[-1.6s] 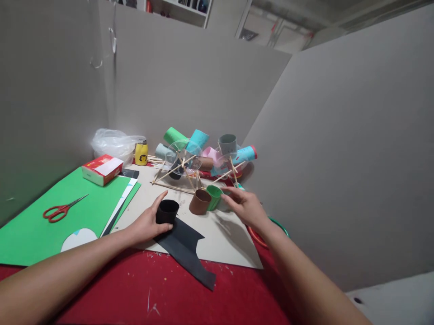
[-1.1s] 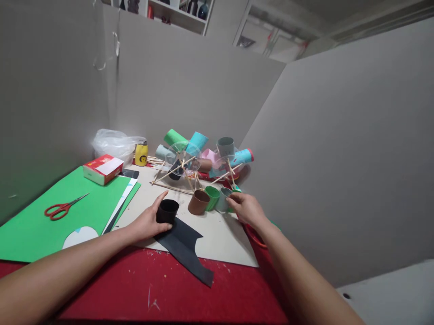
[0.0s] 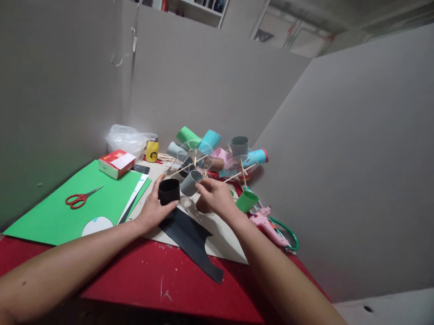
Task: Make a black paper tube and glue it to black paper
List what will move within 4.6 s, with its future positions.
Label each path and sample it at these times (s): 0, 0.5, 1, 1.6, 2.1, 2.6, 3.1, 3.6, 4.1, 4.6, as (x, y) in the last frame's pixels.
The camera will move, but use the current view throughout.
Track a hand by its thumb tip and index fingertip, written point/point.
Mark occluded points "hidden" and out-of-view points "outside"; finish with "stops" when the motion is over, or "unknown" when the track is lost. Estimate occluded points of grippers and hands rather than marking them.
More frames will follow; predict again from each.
black paper tube: (169, 191) (171, 193) (167, 191) (169, 192) (172, 196) (173, 198) (179, 202) (174, 199) (163, 191) (161, 191)
brown paper tube: (202, 206) (204, 201) (196, 192) (191, 185) stops
gray paper tube: (191, 183) (179, 182) stops
pink hot glue gun: (266, 226) (266, 226) (266, 226) (264, 221) (263, 217) (316, 227) (254, 221) (246, 208) (284, 207) (305, 212)
black paper sheet: (190, 238) (190, 238) (190, 238) (190, 238) (190, 238) (190, 238) (190, 238) (190, 238) (190, 238) (203, 239)
left hand: (177, 201)/(166, 173) (177, 203)/(167, 175) (175, 200)/(164, 175) (179, 201)/(167, 174) (180, 204)/(171, 175) (183, 205)/(172, 177) (186, 201)/(179, 191) (179, 200)/(170, 193) (174, 211)/(173, 188) (199, 252)/(200, 226)
right hand: (197, 185)/(196, 190) (207, 190)/(205, 185) (196, 192)/(196, 187) (239, 204)/(238, 196) (263, 222)/(264, 216) (308, 226)/(289, 226) (227, 224)/(225, 228) (225, 211)/(224, 217) (256, 203)/(252, 209) (272, 205)/(272, 209)

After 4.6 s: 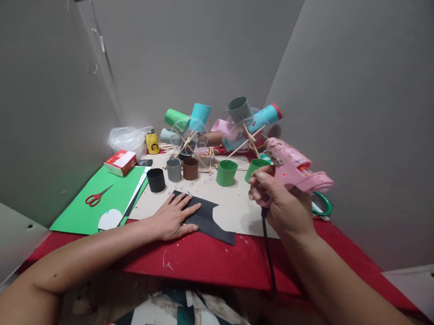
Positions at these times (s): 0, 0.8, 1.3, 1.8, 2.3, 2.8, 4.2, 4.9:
black paper tube: (156, 180) (156, 180) (156, 180) (168, 185) (197, 202) (200, 198) (193, 202) (192, 207)
pink hot glue gun: (293, 170) (231, 180) (231, 181) (230, 193) (228, 207) (232, 187) hidden (218, 189)
black paper sheet: (202, 218) (214, 212) (206, 214) stops
left hand: (198, 229)/(200, 205) (225, 224)/(219, 199) (151, 188)/(154, 175) (161, 173)/(159, 178) (191, 185)/(191, 190) (178, 182)/(179, 187) (186, 201)/(196, 202) (190, 209)/(200, 205)
right hand: (254, 171)/(257, 175) (213, 185)/(218, 190) (213, 189)/(216, 198) unknown

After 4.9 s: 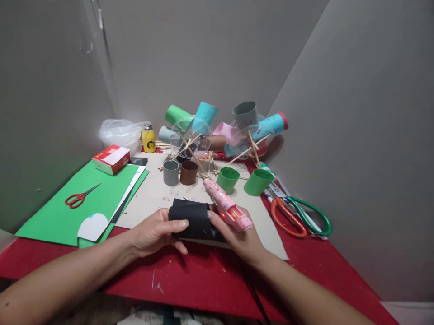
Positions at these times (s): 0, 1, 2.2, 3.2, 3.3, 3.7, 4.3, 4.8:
black paper tube: (191, 220) (189, 220) (213, 204) (172, 198) (172, 197) (185, 199) stops
pink hot glue gun: (226, 206) (234, 217) (240, 192) (232, 198) (237, 194) (250, 193) (257, 190) (252, 189)
left hand: (190, 226)/(200, 220) (193, 219)/(202, 214) (181, 207)/(182, 203) (183, 207)/(175, 182) (183, 201)/(175, 180) (198, 207)/(193, 182) (186, 216)/(173, 169) (196, 212)/(187, 172)
right hand: (207, 211)/(205, 215) (207, 217)/(204, 219) (227, 198)/(234, 207) (212, 201)/(210, 203) (217, 197)/(215, 199) (228, 194)/(224, 196) (235, 189)/(232, 194) (229, 190)/(228, 194)

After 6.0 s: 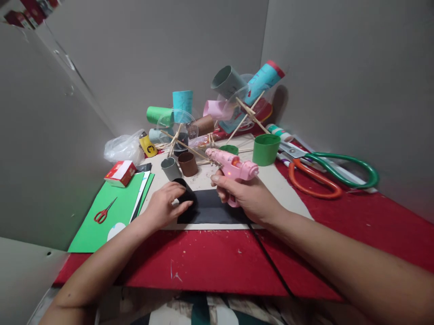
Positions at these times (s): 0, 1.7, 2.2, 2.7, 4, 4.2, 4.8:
black paper tube: (184, 198) (173, 205) stops
pink hot glue gun: (232, 168) hidden (216, 207) (214, 211) stops
left hand: (191, 202)/(188, 198) (167, 198)/(177, 201) (161, 199)/(173, 198) stops

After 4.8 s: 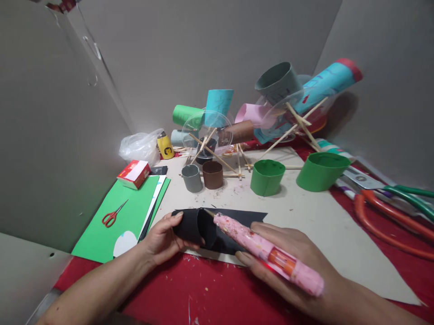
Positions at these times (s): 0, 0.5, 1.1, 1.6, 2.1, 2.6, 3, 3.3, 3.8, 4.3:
black paper tube: (193, 227) (191, 226) (191, 225) (190, 224) (189, 222) (189, 222) (188, 221) (187, 221) (186, 220) (185, 218)
left hand: (182, 216)/(196, 217) (180, 215)/(195, 217) (179, 215)/(194, 215) (178, 214)/(192, 214) (178, 213)/(191, 212) (178, 212)/(189, 211) (178, 212)/(189, 211) (177, 211)/(188, 211) (175, 210)/(187, 210) (174, 210)/(185, 210)

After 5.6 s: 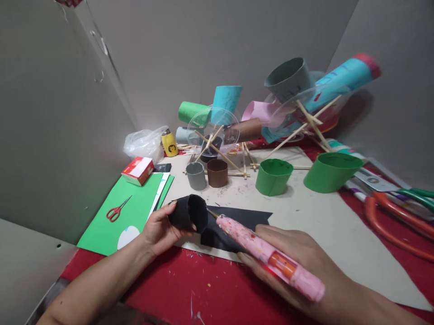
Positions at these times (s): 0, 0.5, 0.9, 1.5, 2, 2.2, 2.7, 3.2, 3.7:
pink hot glue gun: (267, 255) (266, 257) (266, 259) (266, 266) (266, 270) (266, 272) (266, 274) (264, 275) (266, 278)
right hand: (243, 249)/(260, 265) (241, 250)/(259, 266) (241, 251)/(258, 267) (241, 257)/(255, 269) (240, 260)/(253, 272) (243, 261)/(255, 274) (246, 262)/(262, 279) (246, 262)/(260, 279) (244, 266)/(264, 282)

